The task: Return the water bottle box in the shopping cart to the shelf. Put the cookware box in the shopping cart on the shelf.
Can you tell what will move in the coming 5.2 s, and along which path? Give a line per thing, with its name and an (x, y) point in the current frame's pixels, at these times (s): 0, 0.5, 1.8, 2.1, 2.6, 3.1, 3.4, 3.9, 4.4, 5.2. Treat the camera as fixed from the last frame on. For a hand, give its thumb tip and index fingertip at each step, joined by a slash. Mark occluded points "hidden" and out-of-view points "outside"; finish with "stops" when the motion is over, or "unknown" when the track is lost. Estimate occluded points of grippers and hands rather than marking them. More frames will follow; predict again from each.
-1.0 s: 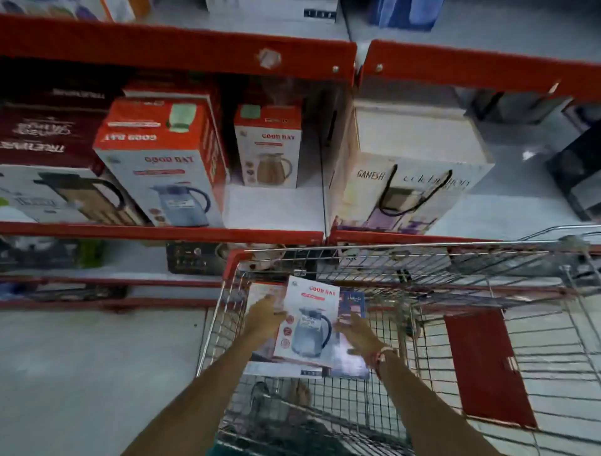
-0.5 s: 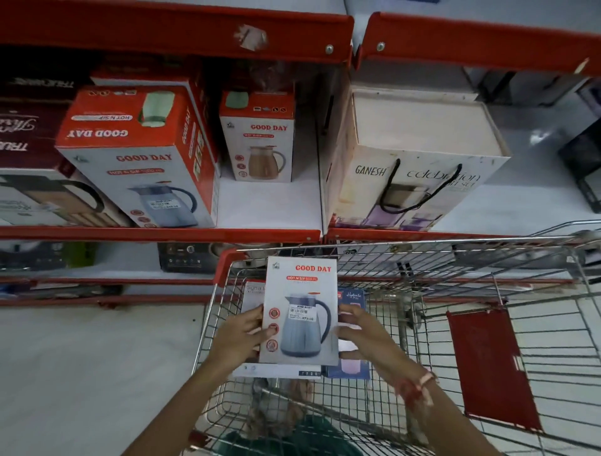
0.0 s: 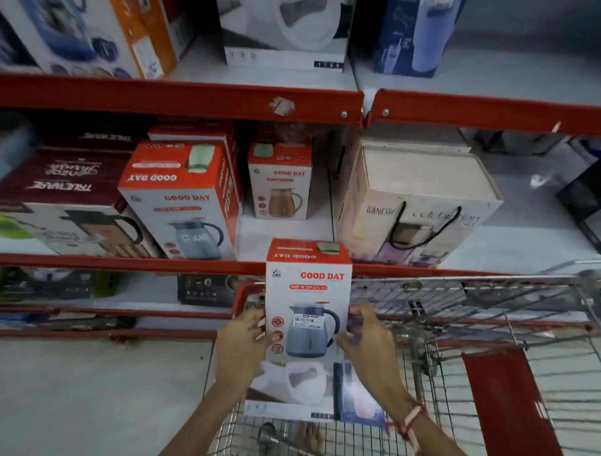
small red and white Good Day jug box: (307, 303) (280, 213) (273, 212) stops
white Rishabh casserole box: (289, 384) (289, 384) (292, 361) (292, 363) (297, 359) (292, 294) (278, 58) outside outside outside
left hand: (275, 337)/(271, 318) (248, 244)/(247, 236) (257, 373)/(254, 362) (264, 372)/(262, 365) (247, 375)/(237, 361) (221, 320)/(214, 265) (190, 135)/(156, 36) outside (208, 6)/outside (221, 19)/outside
right hand: (337, 335)/(344, 317) (304, 243)/(315, 234) (322, 380)/(324, 374) (312, 367)/(320, 357) (357, 368)/(365, 346) (363, 296)/(381, 246) (385, 100)/(416, 8) outside (354, 19)/outside (359, 43)/outside

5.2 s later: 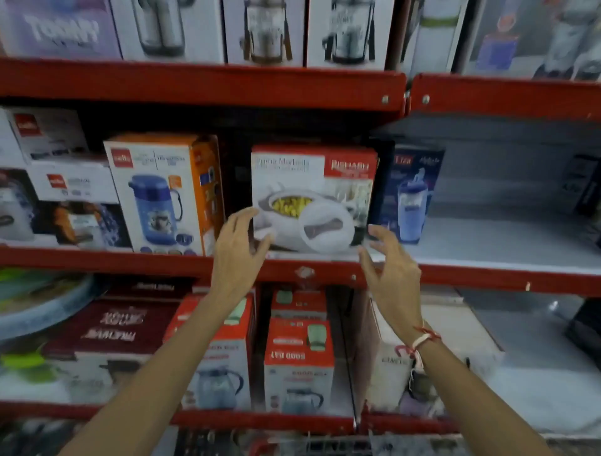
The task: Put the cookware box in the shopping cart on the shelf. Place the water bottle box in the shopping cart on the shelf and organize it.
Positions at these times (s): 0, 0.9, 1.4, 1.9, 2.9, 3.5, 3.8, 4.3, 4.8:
white Rishabh casserole box: (313, 200) (313, 200) (313, 200) (313, 200) (313, 200) (313, 200) (313, 200) (313, 202) (334, 196)
blue Liza tumbler box: hidden outside outside outside (484, 223) (451, 194) (443, 199) (463, 186) (463, 186)
left hand: (271, 233)/(258, 208) outside outside outside (424, 255)/(407, 226) (400, 235)/(392, 204) (396, 241)/(389, 216) (263, 215)/(253, 197) (287, 219)/(279, 206)
right hand: (362, 247)/(372, 224) outside outside outside (490, 246)/(489, 226) (447, 233)/(455, 215) (442, 239)/(455, 220) (353, 237)/(375, 196) (396, 224)/(413, 194)

